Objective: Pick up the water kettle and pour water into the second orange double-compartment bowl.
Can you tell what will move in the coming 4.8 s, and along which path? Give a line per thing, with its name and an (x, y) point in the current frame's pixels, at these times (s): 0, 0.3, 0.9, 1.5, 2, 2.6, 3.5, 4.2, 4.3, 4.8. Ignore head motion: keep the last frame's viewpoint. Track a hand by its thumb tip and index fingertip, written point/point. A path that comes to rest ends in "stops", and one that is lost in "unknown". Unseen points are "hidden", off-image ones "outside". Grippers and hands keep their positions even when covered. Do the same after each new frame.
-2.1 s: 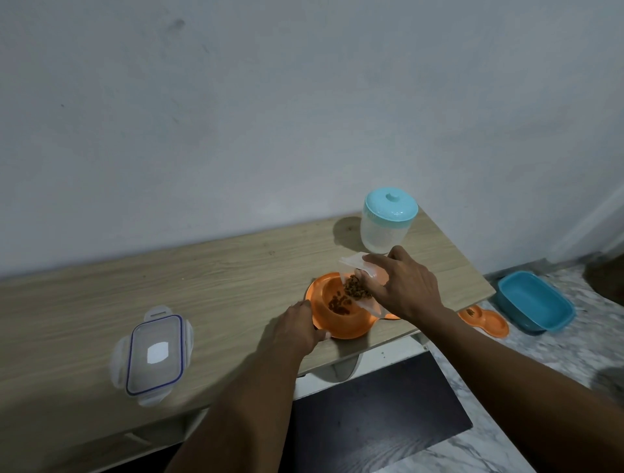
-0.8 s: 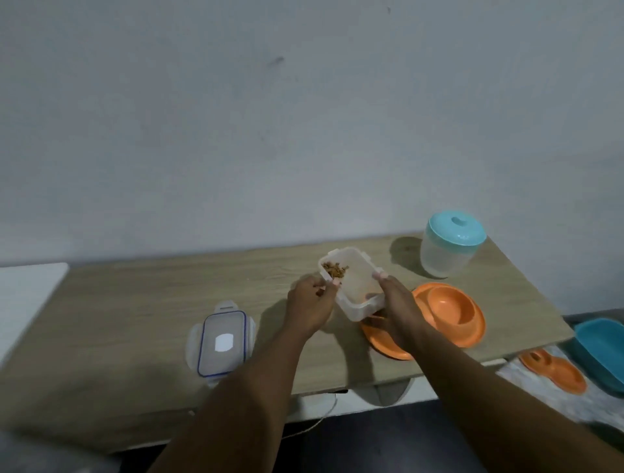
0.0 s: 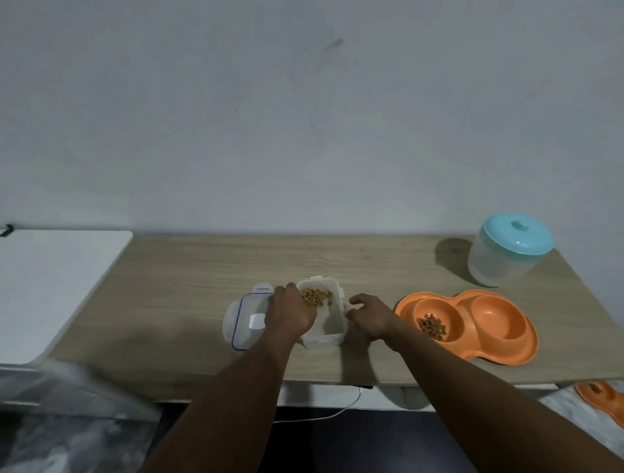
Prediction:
water jug with light blue lid: (508, 250) (508, 250) (508, 250) (511, 250) (542, 263) (548, 268) (566, 245) (547, 261) (546, 260) (533, 254)
left hand: (307, 300)/(298, 294) (394, 281)/(375, 259) (511, 349)/(474, 292) (511, 347)/(474, 292) (489, 351)/(473, 291) (488, 350)/(471, 292) (485, 351)/(472, 291) (487, 350)/(472, 292) (487, 351)/(471, 292) (499, 351)/(471, 288)
right hand: (348, 313)/(349, 304) (450, 263)/(444, 270) (554, 225)/(535, 237) (538, 225)/(534, 239) (556, 242)/(559, 239) (556, 255)/(563, 236) (578, 232)/(581, 205) (567, 241)/(569, 243) (569, 239)/(572, 247) (575, 225)/(557, 235)

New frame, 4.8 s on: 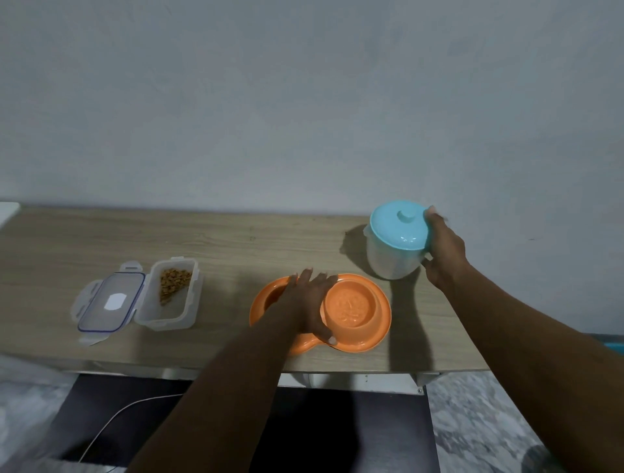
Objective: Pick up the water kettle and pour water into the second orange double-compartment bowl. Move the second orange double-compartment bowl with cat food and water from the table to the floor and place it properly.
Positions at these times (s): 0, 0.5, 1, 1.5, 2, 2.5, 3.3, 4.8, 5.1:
orange double-compartment pet bowl: (321, 313) (320, 314) (339, 332) (504, 419) outside outside (543, 395) (527, 382) (527, 382)
left hand: (339, 340)/(336, 273) (253, 316)/(250, 317) (259, 322)/(261, 321) (416, 362)/(411, 358) outside (608, 397)/(604, 393) (499, 372)/(496, 369) (485, 387)/(473, 369) (550, 374)/(526, 349)
right hand: (432, 209)/(421, 220) (385, 303)/(389, 304) (414, 348)/(417, 348) outside outside outside (597, 420)/(598, 421) (532, 406)/(533, 399) (589, 386)/(585, 378)

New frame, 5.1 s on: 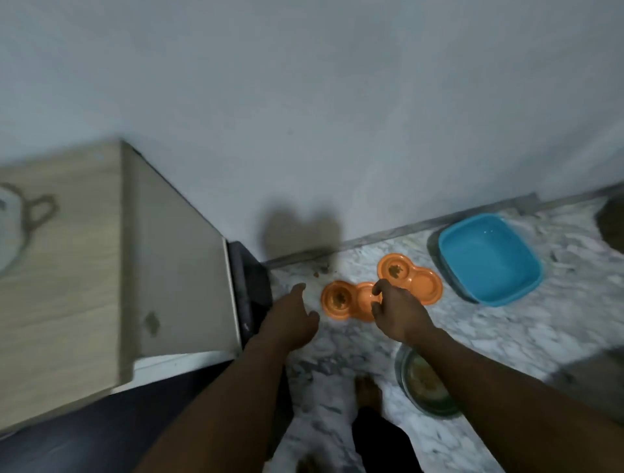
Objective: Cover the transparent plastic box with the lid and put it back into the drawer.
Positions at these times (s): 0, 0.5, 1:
left hand: (316, 312)/(303, 284) outside outside
right hand: (374, 304)/(375, 293) (93, 289)/(98, 286) outside

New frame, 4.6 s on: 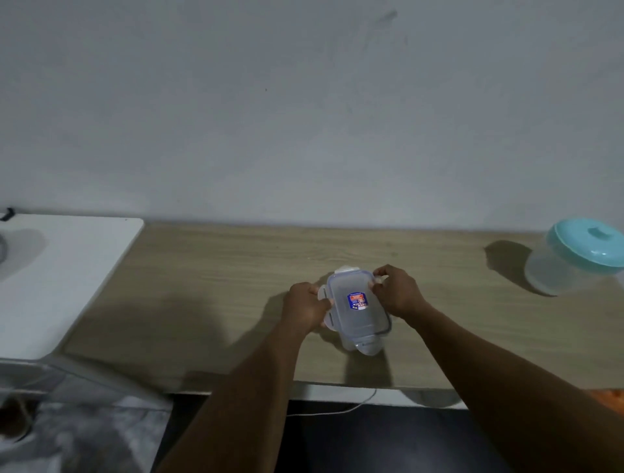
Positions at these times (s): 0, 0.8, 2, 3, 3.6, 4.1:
transparent plastic food box: (358, 316) (362, 316) (353, 324) (367, 333) outside (611, 464)
clear lid with blue seal: (357, 304) (358, 308) (354, 314) (367, 322) outside (595, 446)
left hand: (330, 305)/(324, 300) (344, 303)/(335, 312) (356, 321)/(326, 309) (348, 332)/(331, 340) outside (570, 460)/(556, 456)
right hand: (372, 283)/(375, 277) (371, 288)/(376, 299) (379, 312)/(403, 317) (399, 331)/(401, 323) outside outside/(621, 442)

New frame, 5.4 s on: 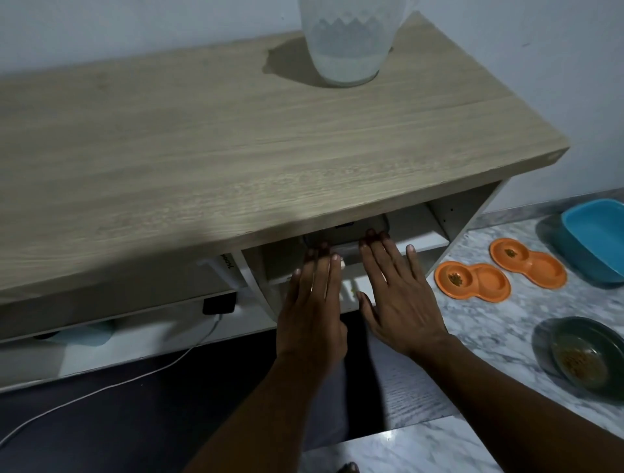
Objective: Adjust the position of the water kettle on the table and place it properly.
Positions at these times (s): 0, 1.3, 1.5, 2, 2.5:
water jug with light blue lid: (351, 34) (357, 4) (356, 44) (336, 40) (291, 37)
left hand: (333, 321)/(334, 256) outside outside outside outside
right hand: (363, 291)/(369, 245) outside outside outside outside

